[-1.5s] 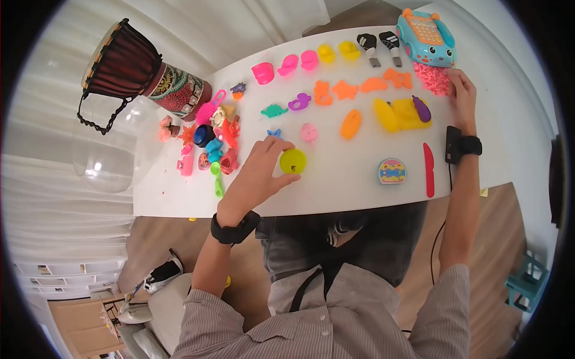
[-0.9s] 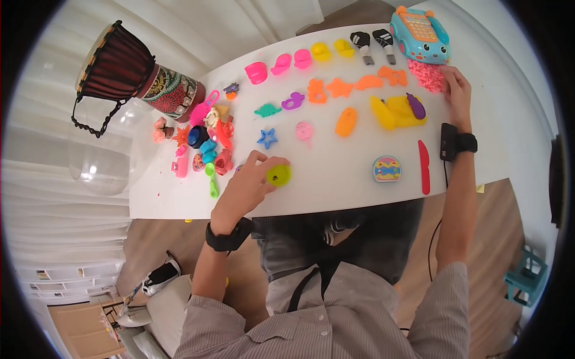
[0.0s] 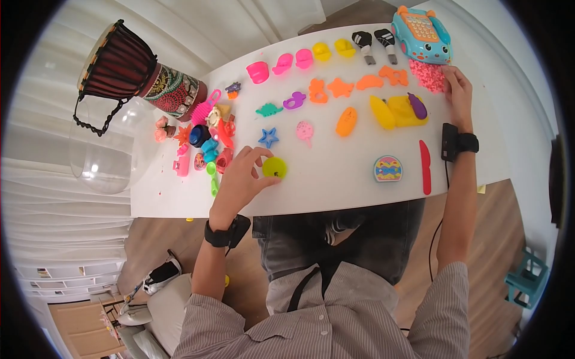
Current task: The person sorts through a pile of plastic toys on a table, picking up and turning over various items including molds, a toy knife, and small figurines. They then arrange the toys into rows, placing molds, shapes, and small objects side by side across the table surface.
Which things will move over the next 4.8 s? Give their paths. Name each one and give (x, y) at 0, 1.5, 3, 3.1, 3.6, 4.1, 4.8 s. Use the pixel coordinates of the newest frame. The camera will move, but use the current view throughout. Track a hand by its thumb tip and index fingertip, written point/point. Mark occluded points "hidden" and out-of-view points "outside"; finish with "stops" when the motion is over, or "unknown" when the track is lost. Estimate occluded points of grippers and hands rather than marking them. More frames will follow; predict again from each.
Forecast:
lime green round cup: (274, 169) (367, 172) (336, 170) stops
red toy chili pepper: (224, 135) (224, 135) (269, 152) (282, 163) (304, 171) (297, 175) (300, 177)
left hand: (276, 182)/(271, 158) (376, 181)/(366, 152) (277, 164)/(258, 138) (290, 174)/(273, 146) (312, 182)/(289, 158) (308, 181)/(287, 162) (290, 175)/(267, 159)

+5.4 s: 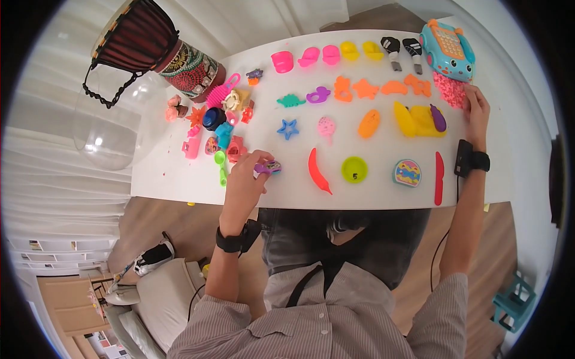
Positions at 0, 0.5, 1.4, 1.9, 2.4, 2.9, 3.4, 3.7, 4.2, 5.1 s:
purple toy watch: (269, 168) (285, 170) (289, 172) stops
coral red plastic mold: (236, 149) (236, 149) (236, 149) (236, 149) (250, 150) (258, 142) (255, 141) (251, 134) (243, 137) (242, 138)
left hand: (269, 173)/(270, 157) (265, 181)/(274, 151) (286, 185)/(292, 160) (241, 168)/(230, 149) (255, 161)/(246, 155) (268, 148)/(257, 144) (266, 145)/(252, 144) (264, 136)/(251, 140) (257, 135)/(245, 134) (256, 135)/(242, 123)
right hand: (468, 86)/(462, 83) (468, 86)/(461, 83) (468, 86)/(461, 84) (467, 86)/(461, 84) (468, 85)/(462, 84) (468, 86)/(461, 84) (469, 86)/(463, 85) (469, 86)/(464, 86) (474, 89)/(468, 88) (475, 90)/(470, 92)

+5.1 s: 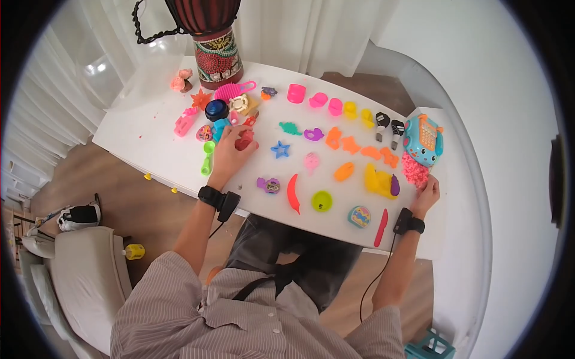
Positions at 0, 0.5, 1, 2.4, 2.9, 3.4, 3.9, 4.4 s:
coral red plastic mold: (244, 140) (252, 143) (268, 131) (282, 112) (270, 112) (275, 111) stops
small brown block: hidden hidden hidden hidden hidden (253, 109) (258, 109) (277, 101)
left hand: (255, 143)/(248, 127) (252, 136)/(249, 127) (266, 125)/(267, 117) (260, 116)/(261, 116) (253, 112)/(252, 114) (256, 118)/(249, 106) (261, 118)/(252, 110) (260, 119)/(256, 110)
right hand: (431, 175)/(427, 175) (432, 174)/(427, 176) (432, 175)/(427, 177) (280, 131)/(287, 105) (270, 128)/(280, 111) (341, 131)/(341, 123) (274, 118)/(272, 105) (278, 106)/(276, 97)

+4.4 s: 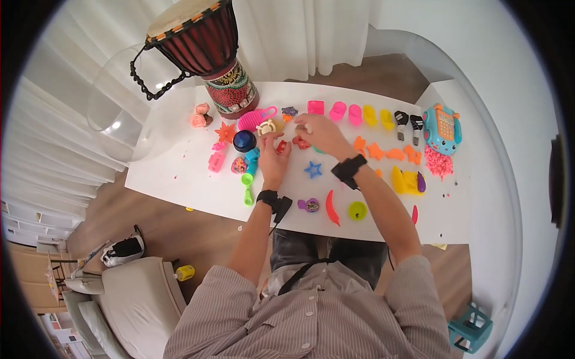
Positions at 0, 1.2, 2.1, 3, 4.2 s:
small brown block: (301, 128) (363, 165) (361, 166) (361, 166) (293, 158)
small red toy figure: (281, 146) (279, 145) (276, 148) (350, 139) (297, 172)
left hand: (288, 144)/(283, 136) (282, 146)/(284, 142) (272, 149)/(265, 134) (273, 148)/(278, 143) (273, 148)/(280, 144)
right hand: (303, 131)/(299, 122) (366, 168)/(361, 158) (282, 157)/(279, 146) (355, 139)/(347, 131) (295, 164)/(297, 157)

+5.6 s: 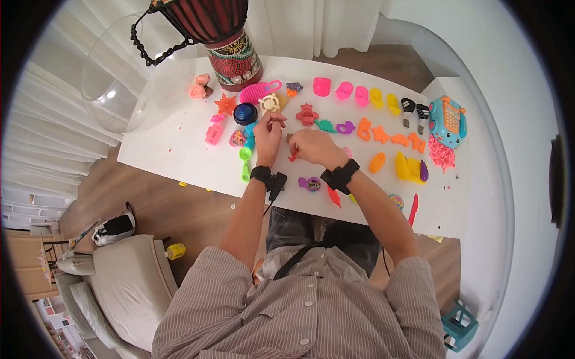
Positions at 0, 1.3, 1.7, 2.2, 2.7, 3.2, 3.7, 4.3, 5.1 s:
green plastic scoop: (245, 163) (251, 163) (271, 164) stops
small teal round mold: (249, 143) hidden (275, 128) (275, 142) (273, 139) (278, 133) stops
pink toy watch: hidden hidden hidden hidden hidden (265, 121) (265, 121) (268, 122) (266, 106)
left hand: (277, 123)/(284, 119) (255, 168)/(243, 164) (276, 169)/(263, 161) (262, 150)/(252, 148) (258, 141)/(249, 129) (257, 136)/(247, 129) (255, 134)/(245, 128) (255, 135)/(244, 129) (250, 132)/(241, 131)
right hand: (300, 153)/(296, 150) (259, 139)/(253, 137) (282, 133)/(269, 125) (279, 132)/(273, 131) (277, 140)/(274, 129) (282, 134)/(278, 126) (275, 113)/(272, 105) (277, 133)/(274, 127) (268, 116)/(269, 112)

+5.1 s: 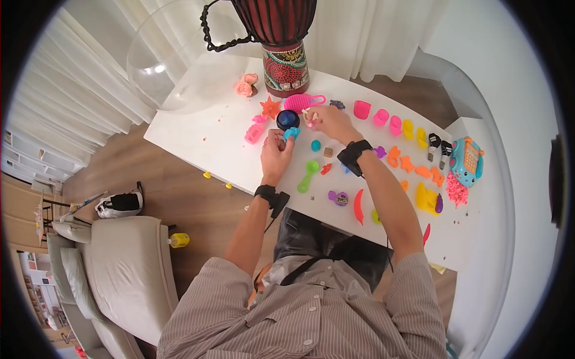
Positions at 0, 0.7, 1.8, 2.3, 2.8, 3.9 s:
pink toy hairbrush: (299, 102) (299, 102) (258, 111) stops
cream plastic wheel: (310, 118) (290, 119) (278, 121) stops
pink toy watch: (312, 118) (294, 116) (290, 103) (275, 104) (271, 106) (327, 92)
dark blue round toy: (287, 119) (275, 124) (258, 129) stops
right hand: (312, 127)/(314, 124) (295, 121)/(298, 121) (297, 107)/(302, 102) (293, 103)/(296, 101) (276, 111)/(274, 100) (330, 102)/(320, 86)

